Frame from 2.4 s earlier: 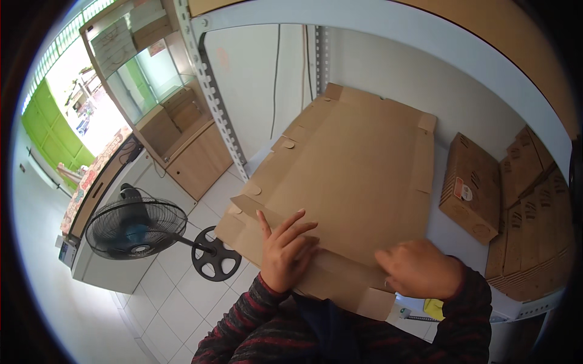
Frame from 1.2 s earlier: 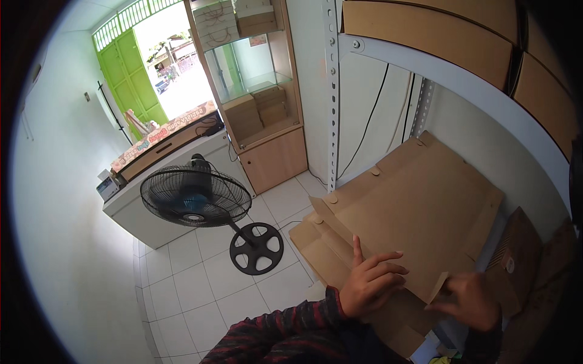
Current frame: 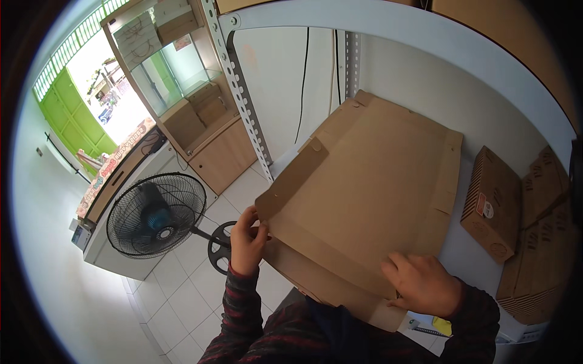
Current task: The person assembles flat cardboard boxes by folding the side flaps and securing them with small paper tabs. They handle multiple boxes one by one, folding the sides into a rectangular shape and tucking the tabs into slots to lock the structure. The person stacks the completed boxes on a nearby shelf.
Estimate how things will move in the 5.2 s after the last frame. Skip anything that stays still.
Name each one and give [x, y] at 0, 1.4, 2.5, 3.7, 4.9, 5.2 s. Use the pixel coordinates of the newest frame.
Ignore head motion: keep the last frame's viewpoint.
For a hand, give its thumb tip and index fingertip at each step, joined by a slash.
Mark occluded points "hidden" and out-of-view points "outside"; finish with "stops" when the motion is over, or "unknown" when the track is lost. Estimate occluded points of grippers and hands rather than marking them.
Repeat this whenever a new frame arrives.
brown cardboard folding box: [364, 196] [369, 196] [371, 190] [376, 191] [386, 188] [383, 188]
left hand: [264, 223]/[263, 208] [269, 191]/[271, 177] [301, 222]/[307, 207] [287, 174]/[296, 182] [355, 190]/[349, 162] [348, 188]/[348, 162]
right hand: [390, 303]/[394, 276] [441, 222]/[449, 213] [403, 242]/[409, 224] [426, 205]/[431, 188] [442, 185]/[437, 178] [391, 204]/[405, 180]

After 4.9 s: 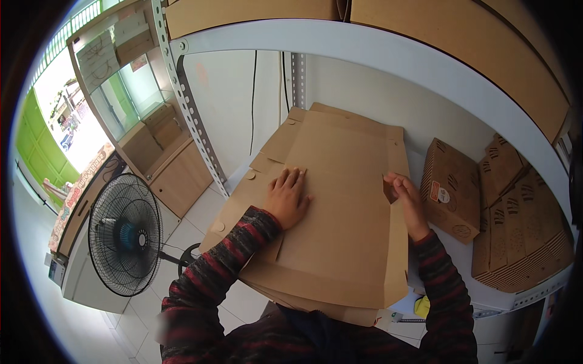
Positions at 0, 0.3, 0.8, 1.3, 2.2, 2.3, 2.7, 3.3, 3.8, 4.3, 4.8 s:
brown cardboard folding box: [339, 191] [336, 191] [340, 199] [336, 201] [339, 200] [338, 199] [330, 197] [336, 199] [343, 200] stops
left hand: [309, 197]/[300, 171] [302, 196]/[299, 171] [274, 197]/[284, 180] [267, 181]/[257, 176] [326, 174]/[299, 161] [324, 177]/[300, 159] [275, 161]/[270, 151] [203, 132]/[244, 125] [235, 122]/[261, 109] [259, 120]/[261, 115] [230, 146]/[253, 123]
right hand: [393, 180]/[388, 175] [346, 206]/[357, 181] [400, 163]/[410, 161] [396, 170]/[406, 162] [356, 172]/[376, 185] [358, 177]/[375, 179] [393, 161]/[394, 147] [443, 117]/[429, 108] [432, 122]/[426, 110] [406, 131]/[413, 108] [426, 150]/[416, 127]

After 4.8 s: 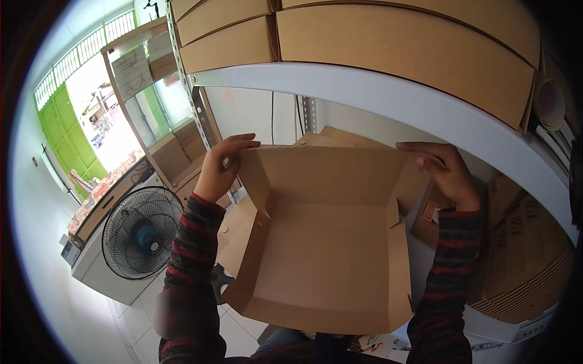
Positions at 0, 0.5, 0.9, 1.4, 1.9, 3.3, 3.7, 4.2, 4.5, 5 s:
brown cardboard folding box: [328, 216] [328, 211] [339, 210] [358, 178] [337, 207] stops
left hand: [237, 159]/[255, 141] [242, 179]/[243, 146] [279, 324]/[293, 308] [235, 215]/[242, 208] [235, 285]/[247, 268] [281, 276]/[283, 272] [279, 276]/[283, 272] [280, 279]/[285, 274] [288, 288]/[291, 279] [284, 286]/[282, 280]
right hand: [417, 168]/[407, 146] [416, 153]/[412, 152] [430, 127]/[429, 127] [477, 127]/[482, 121] [446, 160]/[454, 144] [302, 288]/[305, 288] [300, 283]/[305, 284] [302, 284]/[303, 283] [302, 282]/[302, 280] [295, 280]/[297, 273]

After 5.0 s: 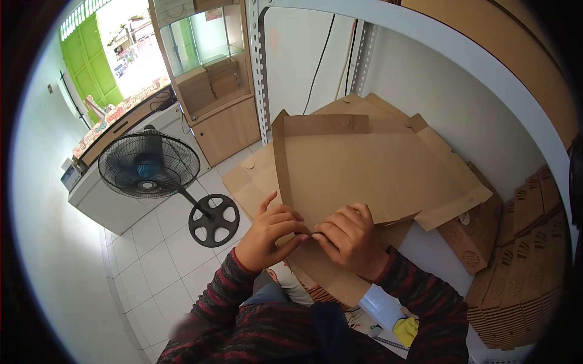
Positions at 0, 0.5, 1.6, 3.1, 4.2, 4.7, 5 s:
brown cardboard folding box: [375, 169] [375, 169] [368, 170] [363, 164] [358, 167] stops
left hand: [303, 241]/[303, 233] [305, 233]/[299, 225] [290, 229]/[287, 213] [354, 216]/[356, 213] [343, 220]/[346, 218] [341, 223]/[347, 221] [343, 233]/[350, 227]
right hand: [318, 236]/[322, 229] [322, 231]/[327, 229] [404, 220]/[409, 187] [370, 228]/[372, 226] [361, 237]/[365, 238] [361, 237]/[363, 235] [363, 234]/[365, 231]

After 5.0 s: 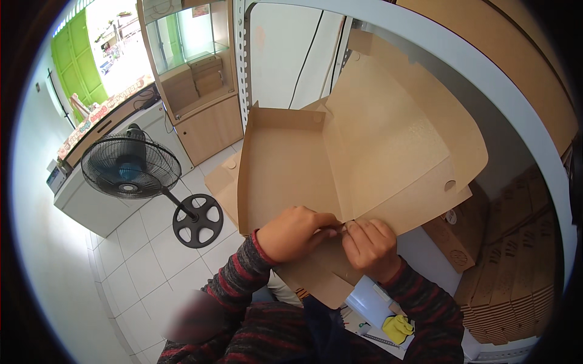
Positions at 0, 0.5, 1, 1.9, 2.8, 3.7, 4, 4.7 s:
brown cardboard folding box: [342, 167] [339, 166] [339, 166] [366, 174] [350, 169] [282, 142] [281, 139] [276, 137]
left hand: [328, 234]/[336, 228] [326, 229]/[332, 221] [327, 229]/[334, 218] [261, 176]/[237, 151] [257, 144]/[268, 129] [214, 157]/[205, 136] [311, 226]/[325, 215] [292, 229]/[302, 227]
right hand: [349, 236]/[351, 232] [352, 226]/[352, 221] [351, 227]/[350, 219] [421, 236]/[424, 235] [422, 193]/[427, 187] [332, 245]/[350, 238] [343, 248]/[356, 231] [352, 221]/[355, 221]

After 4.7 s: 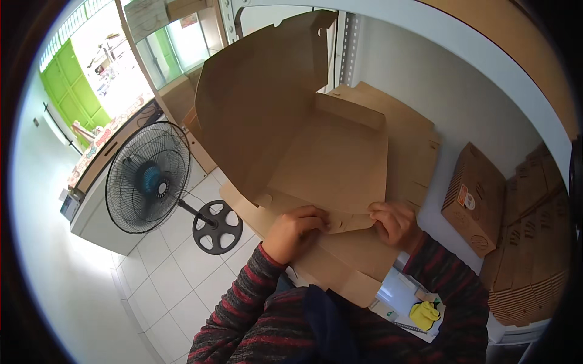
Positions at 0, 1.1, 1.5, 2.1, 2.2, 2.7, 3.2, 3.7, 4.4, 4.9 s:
brown cardboard folding box: [287, 141] [288, 165] [288, 164] [289, 168] [289, 168] [290, 172] [290, 170] stops
left hand: [314, 231]/[324, 228] [352, 227]/[356, 221] [352, 225]/[356, 220] [354, 224]/[364, 217] [354, 224]/[364, 219] [355, 226]/[365, 220] [356, 225]/[359, 218] [357, 225]/[363, 216] [360, 225]/[368, 218] [362, 234]/[374, 220]
right hand: [373, 217]/[376, 216] [369, 243]/[379, 226] [373, 241]/[374, 237] [376, 240]/[379, 238] [375, 240]/[378, 239] [378, 241]/[381, 238] [379, 236]/[381, 233] [380, 235]/[383, 233] [380, 232]/[385, 230] [381, 231]/[383, 226]

